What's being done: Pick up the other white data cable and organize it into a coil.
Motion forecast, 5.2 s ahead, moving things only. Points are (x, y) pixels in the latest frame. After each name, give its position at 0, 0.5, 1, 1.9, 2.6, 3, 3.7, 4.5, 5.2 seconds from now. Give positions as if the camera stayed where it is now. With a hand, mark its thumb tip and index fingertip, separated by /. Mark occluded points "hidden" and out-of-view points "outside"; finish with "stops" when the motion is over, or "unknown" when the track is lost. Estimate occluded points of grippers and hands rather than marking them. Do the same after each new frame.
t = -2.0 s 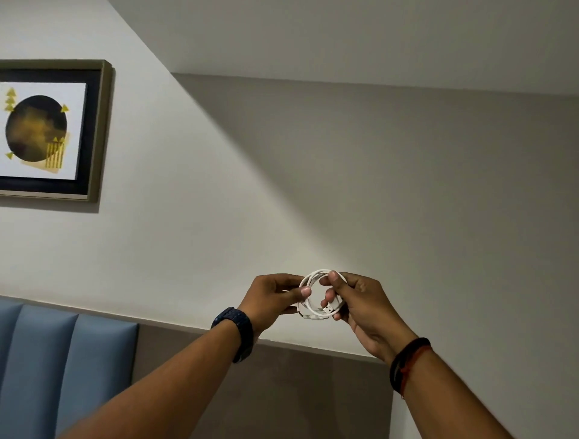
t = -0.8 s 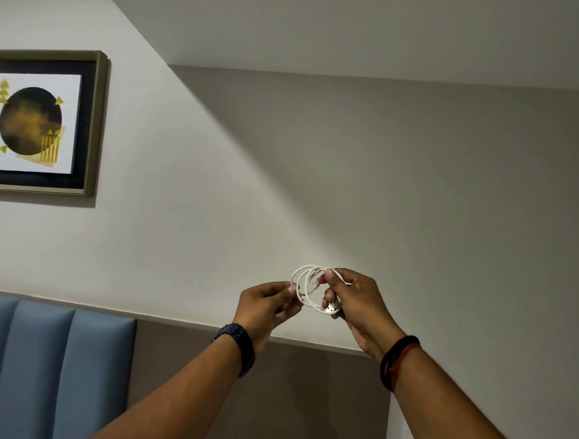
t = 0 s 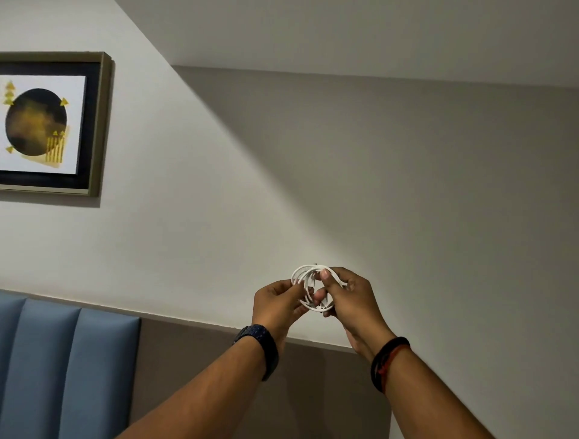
coiled white data cable: (318, 288) (317, 295) (318, 300) (317, 294) (332, 299) (314, 292) (313, 296) (313, 299) (321, 307)
left hand: (309, 290)/(311, 287) (300, 302)/(313, 299) (301, 308)/(317, 304) (311, 287)/(313, 294) (274, 296)/(275, 297) (297, 302)/(299, 290) (281, 304)/(283, 301) (308, 292)/(304, 288) (312, 310)/(300, 291)
right hand: (322, 268)/(311, 272) (322, 279)/(315, 288) (323, 285)/(313, 291) (322, 280)/(316, 282) (340, 285)/(336, 291) (320, 278)/(315, 284) (321, 279)/(314, 285) (318, 282)/(312, 283) (327, 291)/(321, 288)

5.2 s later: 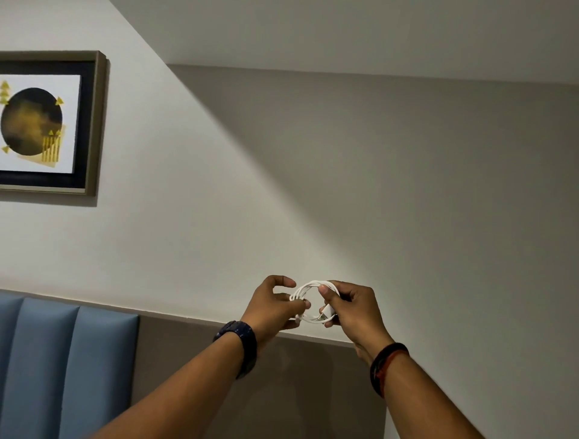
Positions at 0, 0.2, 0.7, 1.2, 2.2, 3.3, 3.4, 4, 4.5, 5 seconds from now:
left hand: (307, 305)/(296, 286) (305, 315)/(298, 287) (289, 310)/(295, 294) (271, 302)/(275, 298) (299, 303)/(297, 297) (295, 290)/(293, 290) (296, 290)/(294, 289) (305, 296)/(303, 295) (304, 295)/(307, 300) (300, 296)/(300, 297)
right hand: (321, 286)/(316, 283) (318, 292)/(313, 288) (322, 290)/(318, 286) (315, 289)/(308, 284) (316, 309)/(309, 301) (325, 305)/(328, 289) (327, 303)/(325, 296) (323, 298)/(327, 298) (316, 302)/(315, 296) (319, 330)/(326, 306)

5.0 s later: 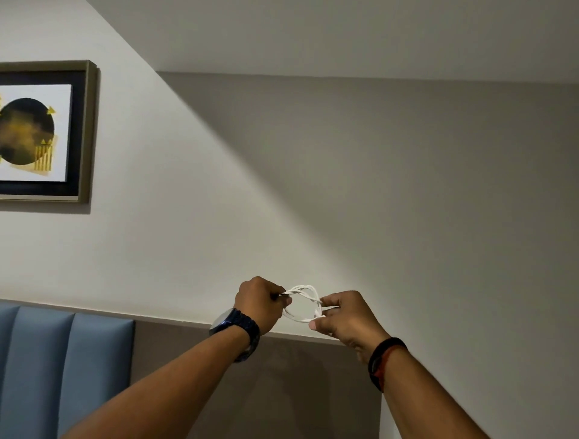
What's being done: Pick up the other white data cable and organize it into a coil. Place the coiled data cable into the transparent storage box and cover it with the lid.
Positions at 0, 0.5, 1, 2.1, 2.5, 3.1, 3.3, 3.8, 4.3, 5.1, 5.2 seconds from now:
coiled white data cable: (302, 303) (282, 303) (287, 304) (304, 306) (295, 315) (303, 328) (308, 332) (321, 349) outside outside outside
left hand: (289, 296)/(289, 297) (270, 295)/(270, 303) (275, 299)/(275, 301) (292, 298)/(293, 304) (285, 304)/(282, 303) (291, 327)/(289, 325) (298, 332)/(297, 328) (308, 335)/(309, 331) outside outside outside
right hand: (308, 328)/(315, 305) (290, 313)/(297, 307) (307, 318)/(308, 310) (296, 309)/(300, 310) (309, 332)/(302, 326) (326, 333)/(311, 332) (323, 341)/(320, 332) (327, 363)/(327, 360) outside outside outside

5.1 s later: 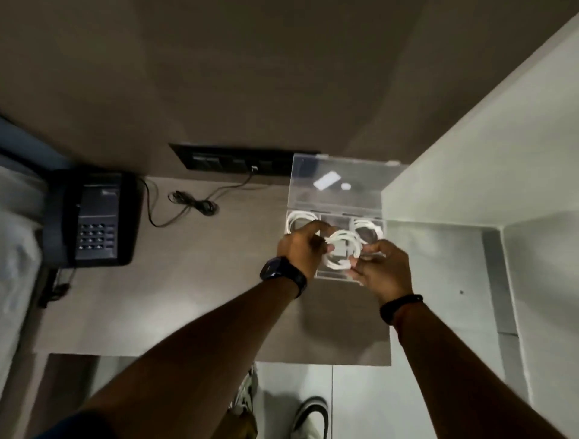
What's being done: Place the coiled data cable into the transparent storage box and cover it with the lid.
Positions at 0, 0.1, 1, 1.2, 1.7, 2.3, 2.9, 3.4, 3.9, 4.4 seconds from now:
coiled white data cable: (343, 249) (340, 253) (335, 260) (337, 261) (332, 264) (325, 263) (329, 270) stops
transparent storage box with hinged lid: (335, 237) (335, 237) (335, 237) (335, 237) (335, 237) (335, 237) (333, 246) (332, 253) (330, 249) (330, 212)
left hand: (318, 247)/(331, 240) (324, 249)/(332, 239) (323, 260)/(325, 253) (325, 267)/(323, 258) (326, 262)/(327, 257) (295, 277)/(301, 265) (303, 192)/(278, 163) (322, 257)/(319, 224) (304, 286)/(309, 261) (297, 242)/(308, 221)
right hand: (350, 265)/(361, 258) (347, 264)/(356, 257) (344, 263)/(346, 251) (352, 272)/(356, 263) (350, 258)/(356, 263) (318, 270)/(320, 269) (382, 196)/(423, 176) (388, 248)/(378, 233) (352, 287)/(352, 261) (368, 263)/(365, 240)

